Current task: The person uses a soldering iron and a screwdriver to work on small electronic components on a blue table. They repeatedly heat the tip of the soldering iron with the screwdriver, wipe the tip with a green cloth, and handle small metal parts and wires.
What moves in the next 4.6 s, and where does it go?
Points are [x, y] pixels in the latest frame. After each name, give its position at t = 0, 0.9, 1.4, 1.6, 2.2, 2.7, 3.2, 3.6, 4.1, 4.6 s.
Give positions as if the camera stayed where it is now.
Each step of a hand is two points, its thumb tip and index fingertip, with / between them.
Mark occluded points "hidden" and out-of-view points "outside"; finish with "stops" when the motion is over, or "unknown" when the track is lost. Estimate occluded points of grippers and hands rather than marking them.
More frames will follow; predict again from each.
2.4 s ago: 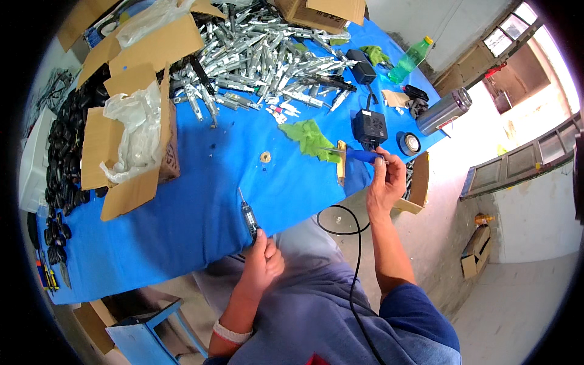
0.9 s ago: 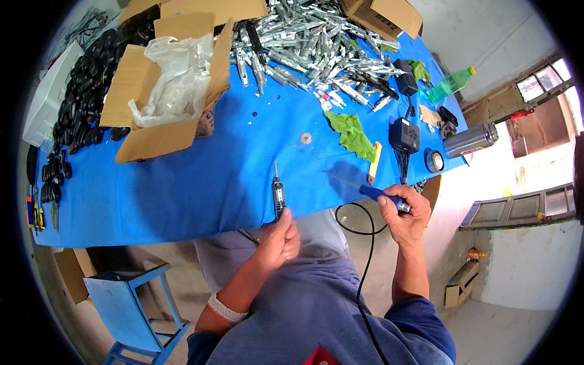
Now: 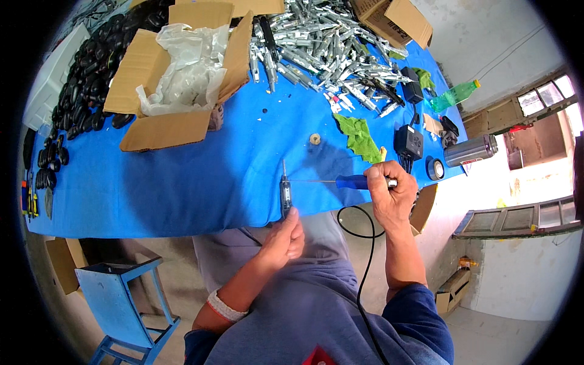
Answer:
blue-handled screwdriver: [350, 182] [347, 181] [343, 175] [335, 168] [326, 165] [311, 157] [323, 153] [326, 156] [322, 150] [316, 162]
right hand: [370, 169]/[371, 176] [365, 167]/[370, 174] [359, 161]/[363, 167] [354, 146]/[348, 150] [366, 125]/[343, 156] [354, 116]/[351, 159] [364, 128]/[341, 141] [367, 126]/[346, 145] [343, 118]/[329, 145] [355, 132]/[336, 160]

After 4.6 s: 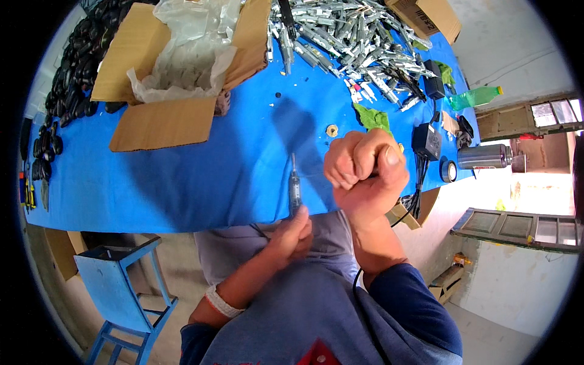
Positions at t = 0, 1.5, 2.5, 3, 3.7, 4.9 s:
blue-handled screwdriver: [343, 173] [351, 162] [350, 165] [365, 165] [355, 171] [350, 171]
right hand: [394, 146]/[365, 171] [397, 134]/[357, 140] [407, 123]/[387, 168] [432, 138]/[406, 176] [425, 142]/[395, 182] [420, 140]/[392, 182]

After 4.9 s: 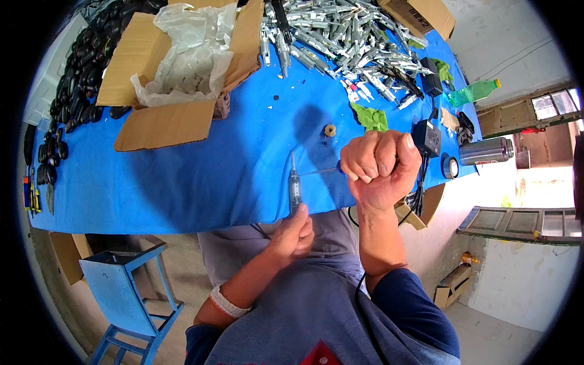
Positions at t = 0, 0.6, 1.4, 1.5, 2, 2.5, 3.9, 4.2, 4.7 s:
blue-handled screwdriver: [346, 166] [335, 160] [337, 160] [334, 156] [341, 153] [333, 160] [341, 159] [333, 158] [349, 159]
right hand: [413, 131]/[388, 175] [384, 120]/[368, 164] [411, 130]/[361, 153] [406, 117]/[365, 156] [379, 117]/[356, 132] [388, 122]/[367, 161] [387, 128]/[362, 140] [375, 131]/[357, 157] [388, 125]/[362, 137]

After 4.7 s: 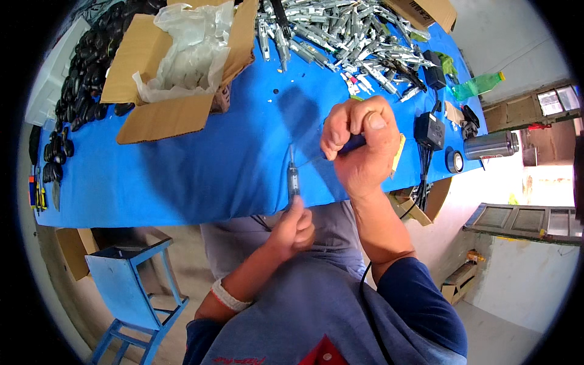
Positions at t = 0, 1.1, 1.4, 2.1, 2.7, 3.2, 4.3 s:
blue-handled screwdriver: [343, 148] [358, 163] [366, 164] [358, 164] [350, 164] [430, 135] hidden
green cloth: [357, 98] [357, 98] [357, 98] [357, 98] [357, 98] [357, 98] [301, 160]
left hand: [294, 196]/[300, 227] [287, 199]/[293, 228] [281, 200]/[292, 229] [283, 198]/[293, 229] [285, 199]/[294, 229] stops
right hand: [381, 112]/[357, 126] [408, 134]/[381, 151] [427, 141]/[396, 151] unknown

